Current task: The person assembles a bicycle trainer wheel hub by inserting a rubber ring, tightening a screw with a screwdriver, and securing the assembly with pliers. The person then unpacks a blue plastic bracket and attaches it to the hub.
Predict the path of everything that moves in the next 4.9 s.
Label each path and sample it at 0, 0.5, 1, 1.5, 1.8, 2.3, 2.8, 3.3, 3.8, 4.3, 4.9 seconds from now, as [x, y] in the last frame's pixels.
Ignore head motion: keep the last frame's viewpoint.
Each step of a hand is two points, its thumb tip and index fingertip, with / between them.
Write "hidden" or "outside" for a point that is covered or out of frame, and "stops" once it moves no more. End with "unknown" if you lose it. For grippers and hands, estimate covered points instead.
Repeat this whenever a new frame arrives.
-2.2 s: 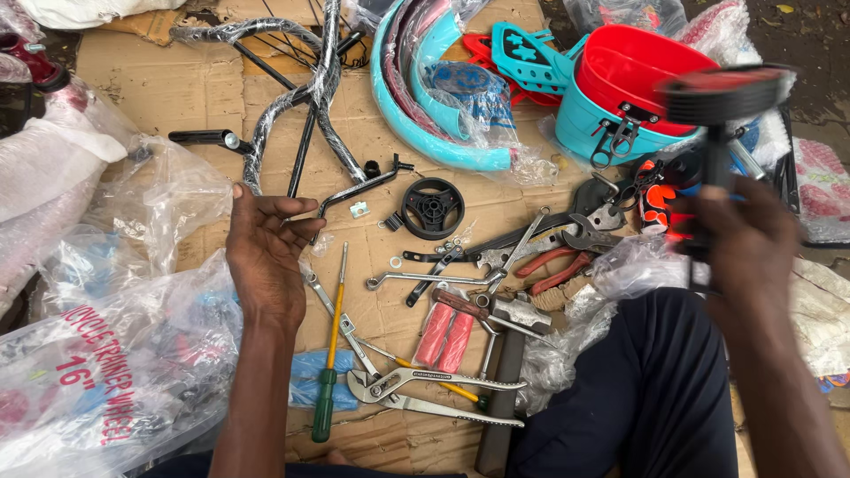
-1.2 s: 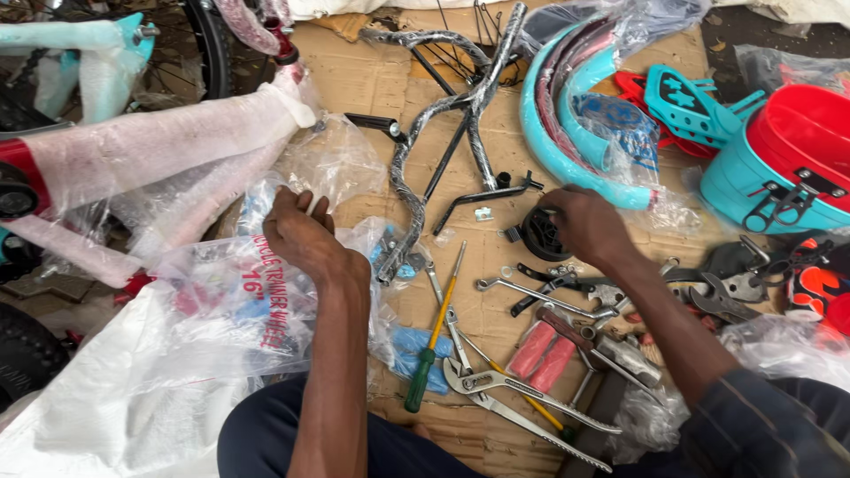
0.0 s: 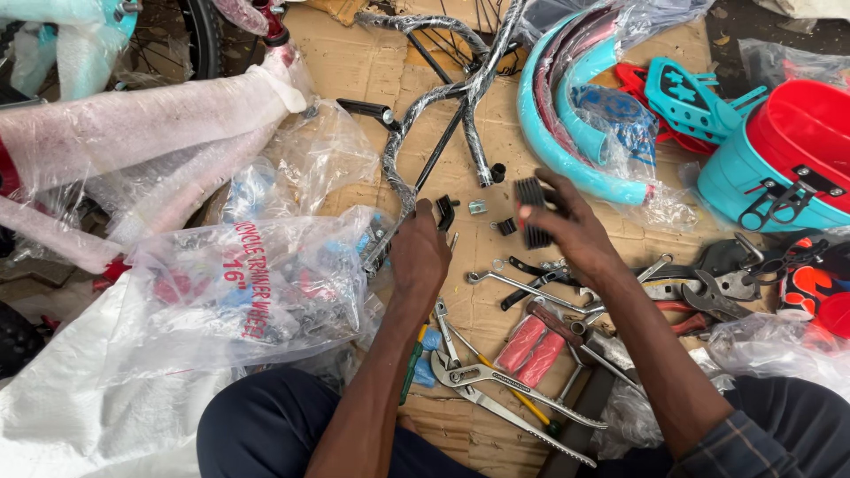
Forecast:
black plastic trainer wheel: [534, 212] [433, 195] [413, 171] [404, 180] [411, 174] [401, 187] [416, 189] [394, 171] [414, 164] [397, 174] [420, 197]
bent black metal bracket: [440, 215] [434, 222] [418, 241] stops
red hub cap: hidden [433, 191] [412, 168] [403, 176] [416, 171] [403, 184] [419, 187] [429, 188] [414, 180] [399, 171] [424, 193]
long yellow screwdriver with green handle: [522, 398] [522, 398] [539, 346] [518, 218] [513, 236] [494, 282] [502, 288] [497, 276] [493, 234] [506, 286] [513, 294]
left hand: [445, 227]/[430, 214] [388, 174]/[414, 171] [359, 159]/[391, 146] [351, 166]/[398, 149] [363, 155]/[401, 144] [353, 154]/[395, 138] [383, 151]/[412, 137] [411, 156]/[404, 144] [422, 153]/[399, 138] [346, 139]/[405, 145] [387, 160]/[423, 171]
right hand: [528, 213]/[539, 174] [493, 228]/[495, 232] [530, 284]/[532, 288] [497, 251]/[498, 238] [516, 261]/[506, 239] [521, 324]/[512, 294] [544, 330]/[524, 303] [519, 334]/[519, 294] [508, 280]/[504, 256] [540, 337]/[530, 289] [545, 341]/[539, 299]

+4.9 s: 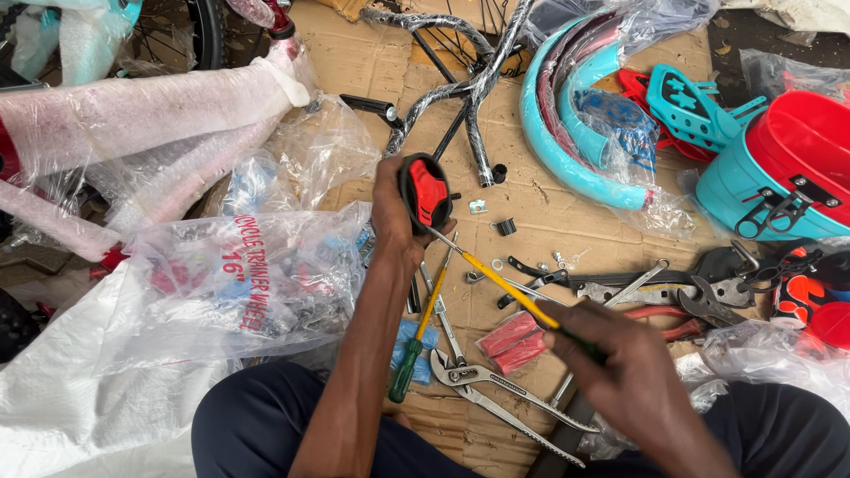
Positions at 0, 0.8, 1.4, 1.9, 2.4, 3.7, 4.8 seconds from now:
black plastic trainer wheel: [424, 194] [434, 187] [449, 196] [442, 179] [443, 184] [497, 227] [583, 236]
bent black metal bracket: [413, 285] [413, 285] [413, 285] [413, 285] [413, 285] [413, 285] [500, 188]
red hub cap: [428, 190] [439, 184] [454, 193] [447, 172] [444, 186] [473, 313] [473, 313]
long yellow screwdriver with green handle: [514, 293] [524, 294] [531, 300] [518, 281] [550, 259] [562, 318] [488, 381]
left hand: [391, 157]/[426, 168] [403, 147]/[442, 166] [435, 154]/[456, 180] [401, 159]/[442, 155] [398, 148]/[433, 148] [512, 227]/[507, 217] [477, 211]/[470, 207]
right hand: [547, 341]/[542, 299] [561, 345]/[551, 306] [562, 344]/[557, 311] [535, 333]/[534, 300] [579, 320]/[581, 290] [605, 334]/[592, 318] [597, 272]/[585, 205]

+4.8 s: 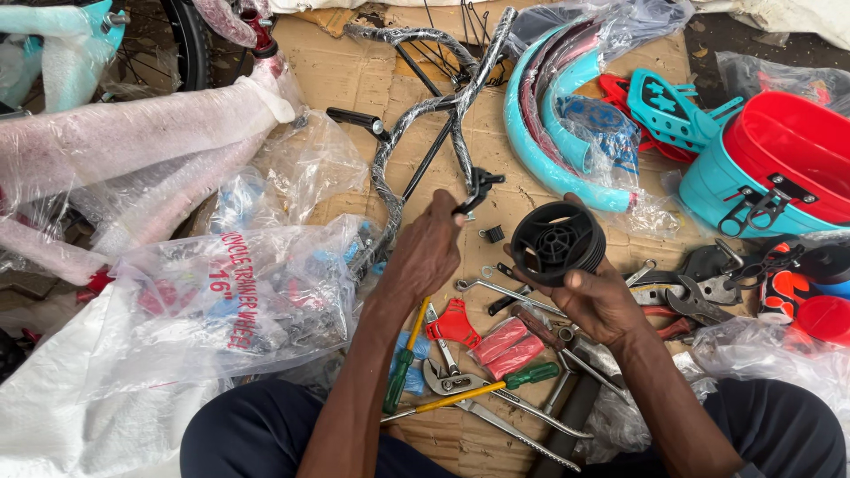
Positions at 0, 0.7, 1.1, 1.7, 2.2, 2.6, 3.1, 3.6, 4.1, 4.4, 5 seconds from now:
black plastic trainer wheel: [556, 243] [533, 208] [533, 221] [498, 222] [452, 176] [458, 180] [462, 202] [464, 229] [470, 241] [468, 240] [499, 253]
bent black metal bracket: [471, 199] [487, 219] [491, 222] [472, 240] [425, 234] [408, 253] [385, 277] [362, 302] [368, 301] [368, 293] [389, 242]
small silver nut: hidden hidden hidden hidden hidden hidden hidden [507, 244] [475, 243] [484, 240] [502, 232]
left hand: [454, 221]/[447, 218] [462, 247]/[488, 212] [461, 255]/[484, 220] [468, 242]/[483, 222] [452, 219]/[456, 204] [479, 206]/[460, 197] [462, 221]/[453, 227] [463, 249]/[446, 249] [470, 252]/[449, 268] [472, 258]/[449, 268] [477, 281]/[475, 241]
right hand: [570, 278]/[558, 212] [520, 247]/[548, 165] [510, 264]/[546, 178] [501, 269]/[527, 172] [525, 263]/[528, 261] [507, 265]/[506, 259] [497, 267]/[491, 258] [503, 244]/[501, 239] [487, 243]/[488, 238] [483, 250]/[481, 239] [529, 239]/[520, 235]

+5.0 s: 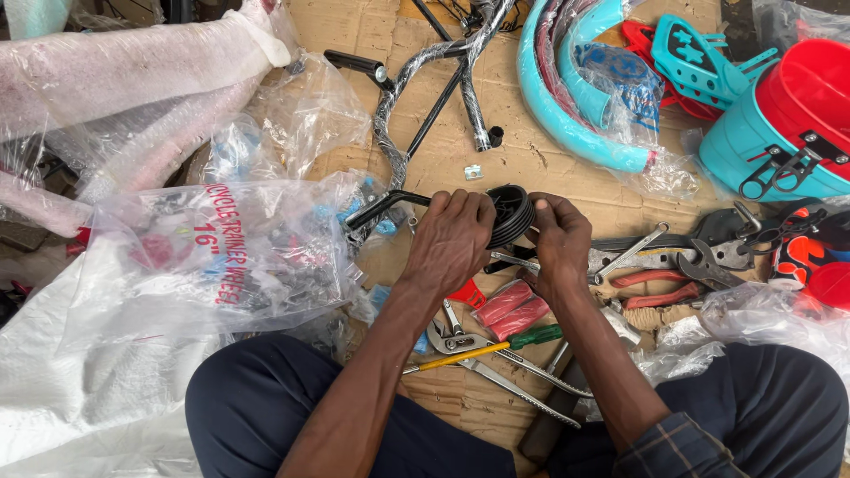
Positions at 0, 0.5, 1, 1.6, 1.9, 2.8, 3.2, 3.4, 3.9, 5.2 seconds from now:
black plastic trainer wheel: [509, 215] [492, 171] [496, 198] [497, 207] [496, 221] [492, 213] [491, 212] [489, 214] [479, 216] [474, 205]
bent black metal bracket: [396, 198] [369, 219] [374, 216] [371, 214] [372, 212] [371, 209] [367, 210] stops
small silver nut: [514, 192] [532, 185] [533, 184] [534, 184] [521, 180] hidden hidden hidden hidden hidden
left hand: [484, 243]/[485, 201] [493, 207]/[476, 194] [496, 223]/[479, 218] [495, 227]/[480, 228] [493, 242]/[474, 238] [498, 193]/[469, 233] [495, 191]/[470, 236] [495, 192]/[470, 235] [486, 196]/[456, 235] [477, 237]/[455, 191]
right hand: [541, 201]/[531, 197] [549, 174]/[542, 163] [519, 181]/[520, 153] [539, 179]/[540, 171] [526, 182]/[529, 162] [509, 206]/[508, 198] [507, 213]/[505, 204] [507, 210]/[507, 201] [493, 229]/[486, 216] [489, 202]/[487, 201]

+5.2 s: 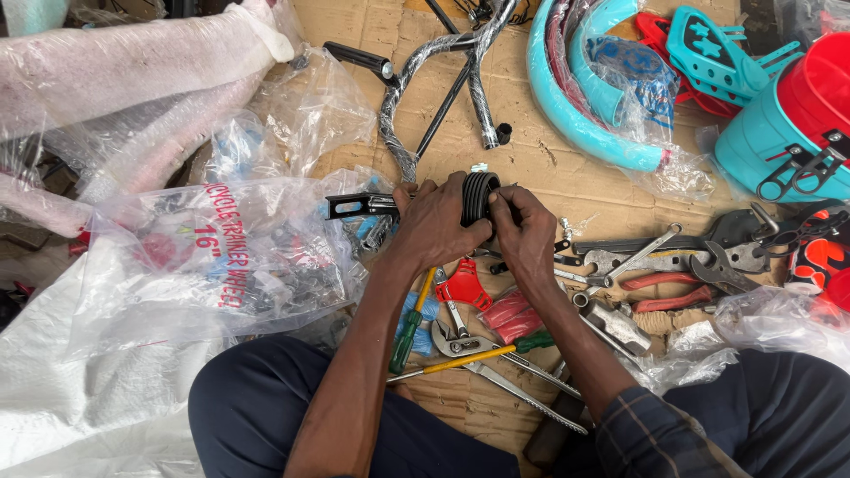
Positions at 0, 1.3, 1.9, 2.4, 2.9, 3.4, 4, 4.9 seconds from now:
bent black metal bracket: [369, 203] [370, 180] [376, 167] [376, 165] [375, 172] [382, 164] [397, 148] [417, 133]
left hand: [483, 236]/[460, 188] [476, 220]/[466, 171] [471, 217]/[466, 170] [474, 213]/[468, 167] [480, 212]/[468, 174] [481, 220]/[476, 174] [464, 208]/[424, 177] [482, 206]/[459, 183]
right hand: [495, 200]/[493, 199] [490, 208]/[486, 202] [488, 212]/[486, 201] [488, 212]/[487, 200] [486, 215]/[486, 204] [492, 210]/[519, 184] [483, 200]/[478, 170] [483, 201]/[489, 185]

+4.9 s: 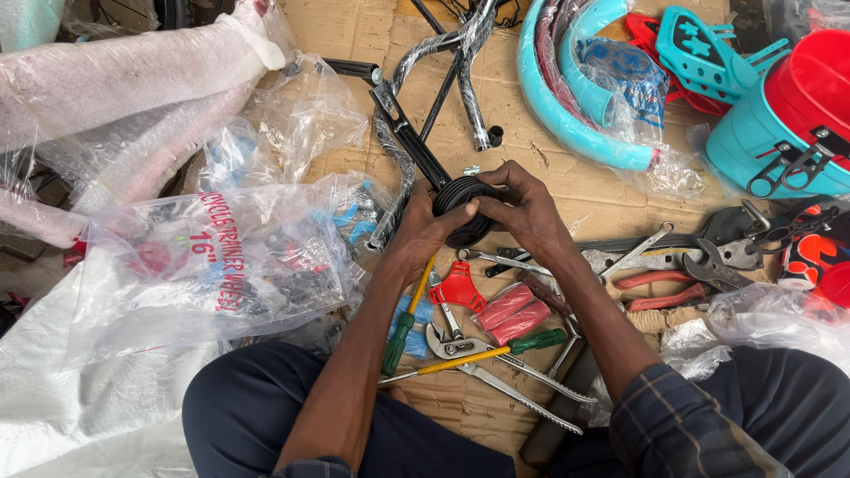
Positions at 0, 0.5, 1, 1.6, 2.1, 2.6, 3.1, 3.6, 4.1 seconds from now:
black plastic trainer wheel: [465, 210] [463, 209] [466, 210] [412, 157] [429, 175] [448, 197] [450, 193] [449, 199] [447, 190]
bent black metal bracket: [409, 138] [406, 139] [407, 139] [331, 103] [355, 112] [391, 136] [393, 136] [392, 135] [384, 143]
yellow screwdriver with green handle: [414, 297] [414, 297] [414, 297] [415, 294] [455, 280] [550, 243] [552, 230] stops
left hand: [474, 209]/[452, 187] [464, 221]/[445, 189] [469, 220]/[448, 188] [409, 156]/[397, 139] [428, 172]/[414, 153] [452, 193]/[442, 179] [453, 192]/[441, 179] [452, 196]/[439, 177] [468, 194]/[444, 174]
right hand: [476, 204]/[481, 188] [476, 208]/[475, 182] [471, 207]/[470, 180] [441, 266]/[434, 251] [467, 228]/[492, 202] [490, 208]/[465, 176] [498, 209]/[467, 178] [472, 222]/[466, 177] [451, 242]/[467, 167]

